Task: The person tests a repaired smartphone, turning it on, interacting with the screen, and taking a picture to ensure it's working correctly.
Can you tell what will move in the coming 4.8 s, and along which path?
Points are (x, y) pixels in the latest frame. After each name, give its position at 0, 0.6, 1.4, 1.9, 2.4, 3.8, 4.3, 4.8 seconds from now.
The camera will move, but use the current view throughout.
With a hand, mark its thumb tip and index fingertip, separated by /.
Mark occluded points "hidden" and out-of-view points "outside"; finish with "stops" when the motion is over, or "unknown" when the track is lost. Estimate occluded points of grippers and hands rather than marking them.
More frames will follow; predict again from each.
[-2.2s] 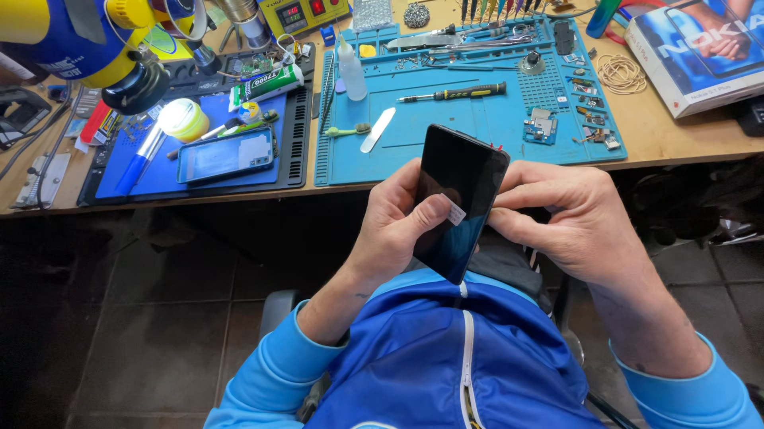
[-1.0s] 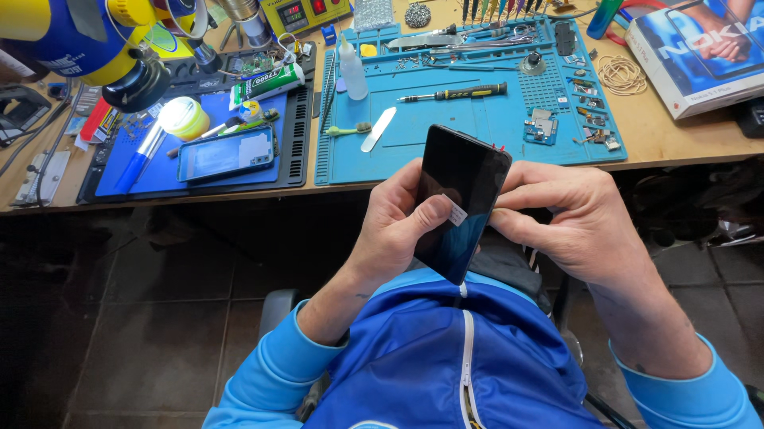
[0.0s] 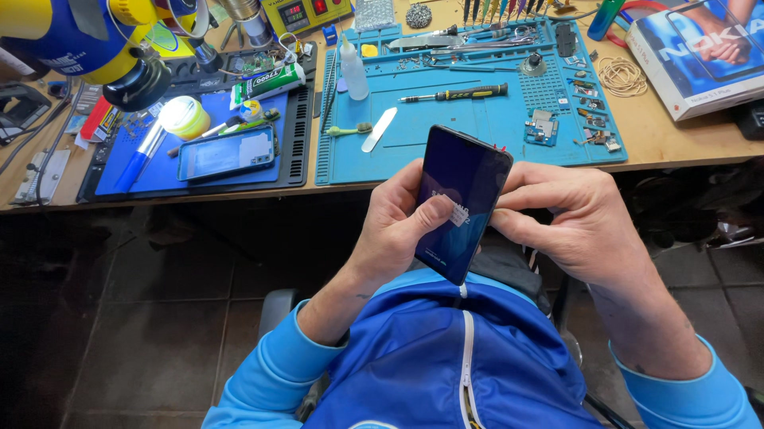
black smartphone with white sticker: (462, 204) (455, 193) (480, 199) (464, 108) (412, 131) (461, 127) stops
black and yellow screwdriver: (457, 94) (457, 94) (457, 94) (457, 94) (447, 108) (615, 59) (598, 61) (598, 61)
flat metal pry blade: (380, 130) (380, 130) (380, 130) (380, 130) (380, 130) (390, 120) (371, 139) (377, 145)
small blue circuit board: (542, 127) (542, 127) (542, 127) (542, 127) (542, 127) (542, 127) (542, 127) (543, 150)
left hand: (450, 206)/(461, 183) (432, 182)/(454, 184) (462, 235)/(484, 181) (429, 195)/(459, 145) (404, 135)/(415, 128) (388, 135)/(381, 131) (367, 165)/(356, 154) (380, 173)/(366, 167)
right hand: (488, 225)/(478, 220) (429, 235)/(446, 176) (429, 113)/(441, 35) (406, 203)/(407, 98) (464, 124)/(465, 102) (609, 108)/(617, 94) (621, 158)/(617, 148) (568, 183)/(557, 165)

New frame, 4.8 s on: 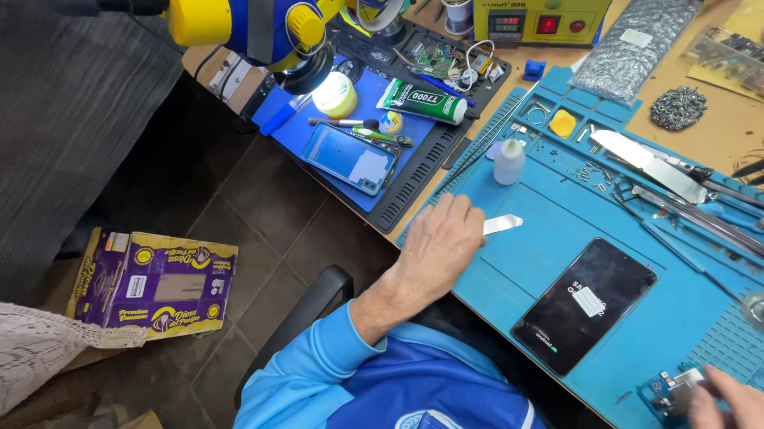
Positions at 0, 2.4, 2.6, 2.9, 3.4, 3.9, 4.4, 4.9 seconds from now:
black smartphone with white sticker: (584, 305) (584, 305) (584, 305) (584, 305) (584, 305) (584, 305) (610, 282) (606, 284)
cracked phone screen panel: hidden outside outside outside (603, 202) (485, 238) (517, 238) (547, 222)
flat metal pry blade: (497, 225) (396, 141) stops
small blue circuit board: (672, 394) (683, 375) stops
right hand: (699, 401)/(712, 372) outside outside unknown

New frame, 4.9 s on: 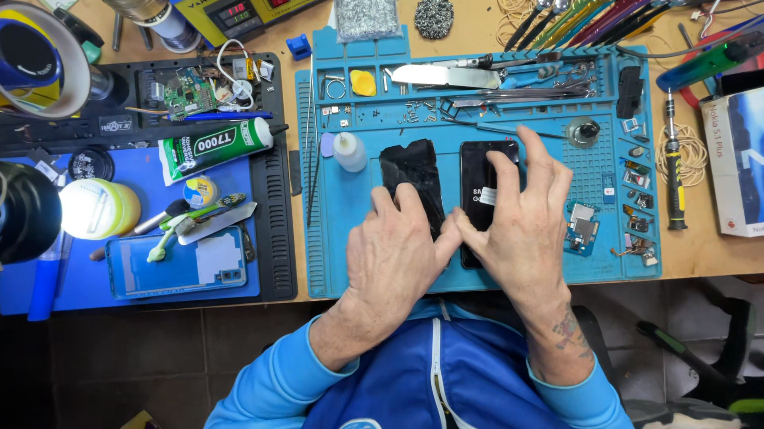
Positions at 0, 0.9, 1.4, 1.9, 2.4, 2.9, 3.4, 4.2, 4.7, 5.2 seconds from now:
cracked phone screen panel: (413, 191) (418, 209) (404, 205) (407, 201) (408, 207) (408, 216) (410, 213) (414, 198) (408, 219) (423, 205)
thin blue spudger: (492, 129) (501, 131) (507, 119) (467, 102) hidden hidden hidden hidden hidden hidden
left hand: (455, 217)/(410, 222) (441, 258)/(400, 242) (406, 268)/(389, 254) (405, 267)/(390, 261) (406, 266)/(392, 252) (371, 262)/(362, 259) (418, 244)/(396, 222) (444, 235)/(404, 194) (395, 232)/(387, 221) (405, 219)/(404, 208)
right hand: (465, 212)/(498, 164) (537, 148)/(538, 124) (547, 129)/(543, 122) (509, 116)/(501, 114) (460, 214)/(524, 156) (455, 213)/(509, 153) (474, 140)/(470, 125) (464, 189)/(484, 141) (470, 187)/(491, 143) (471, 195)/(498, 149)

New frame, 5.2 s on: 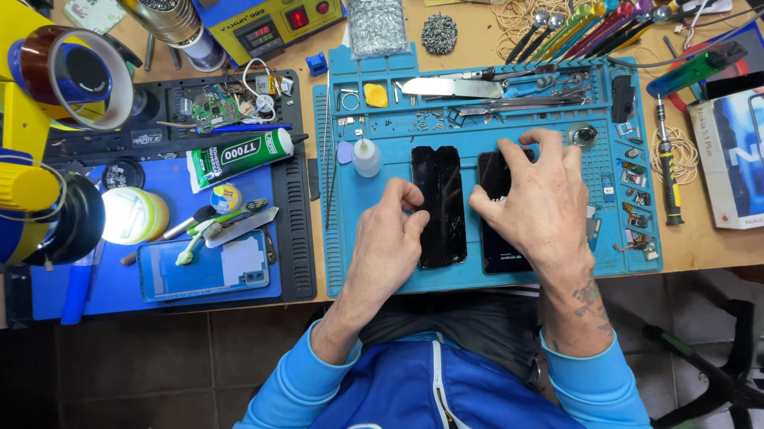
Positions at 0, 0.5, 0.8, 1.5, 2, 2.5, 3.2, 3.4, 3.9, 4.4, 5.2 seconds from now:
smartphone in blue case: hidden hidden hidden hidden outside outside outside (637, 403) (651, 384) (568, 343) (584, 344)
left hand: (422, 221)/(420, 211) (419, 236)/(417, 217) (422, 243)/(417, 220) (444, 278)/(434, 240) outside/(757, 377) outside outside outside (586, 396)/(634, 389) (513, 398)/(471, 313) (524, 389)/(497, 306)
right hand: (483, 198)/(506, 154) (479, 195)/(506, 155) (475, 195)/(510, 147) outside outside outside (655, 414)/outside (681, 401)/(635, 354) (733, 426)/(666, 360) (670, 380)/(647, 269) (652, 373)/(664, 297)

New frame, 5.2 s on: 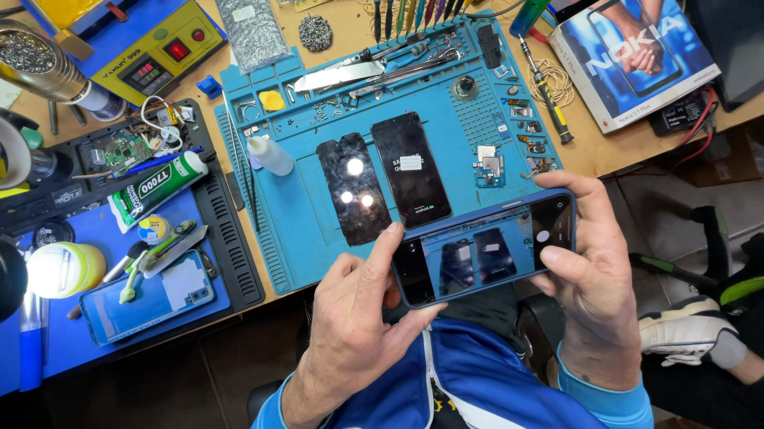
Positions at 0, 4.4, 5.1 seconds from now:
small blue circuit board: (488, 167) (488, 167) (501, 188)
left hand: (448, 308)/(394, 236) (303, 266)/(305, 266) (324, 253)/(321, 253)
right hand: (545, 256)/(542, 189) (684, 182)/(650, 158) (499, 223)/(512, 157)

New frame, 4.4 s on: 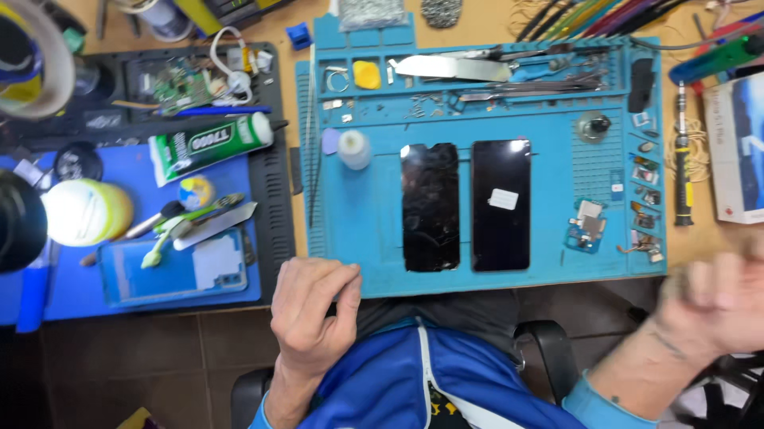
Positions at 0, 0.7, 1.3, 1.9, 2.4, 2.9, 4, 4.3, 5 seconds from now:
small blue circuit board: (586, 225) (571, 242) (697, 155) (575, 210) (571, 200) (567, 187) stops
left hand: (355, 281)/(356, 280) (376, 267)/(371, 265) (378, 269)/(377, 266) (390, 272)/(385, 267) (421, 290)/(420, 266) (413, 286)/(403, 268) (392, 261)/(391, 260) (389, 257)/(387, 260) (404, 268)/(400, 255)
right hand: outside (562, 276)/(606, 213) (682, 199)/(737, 115) (575, 248)/(576, 186) (515, 236)/(515, 205) (531, 194)/(534, 185) (508, 230)/(521, 211) (488, 240)/(514, 205) (504, 237)/(527, 208)

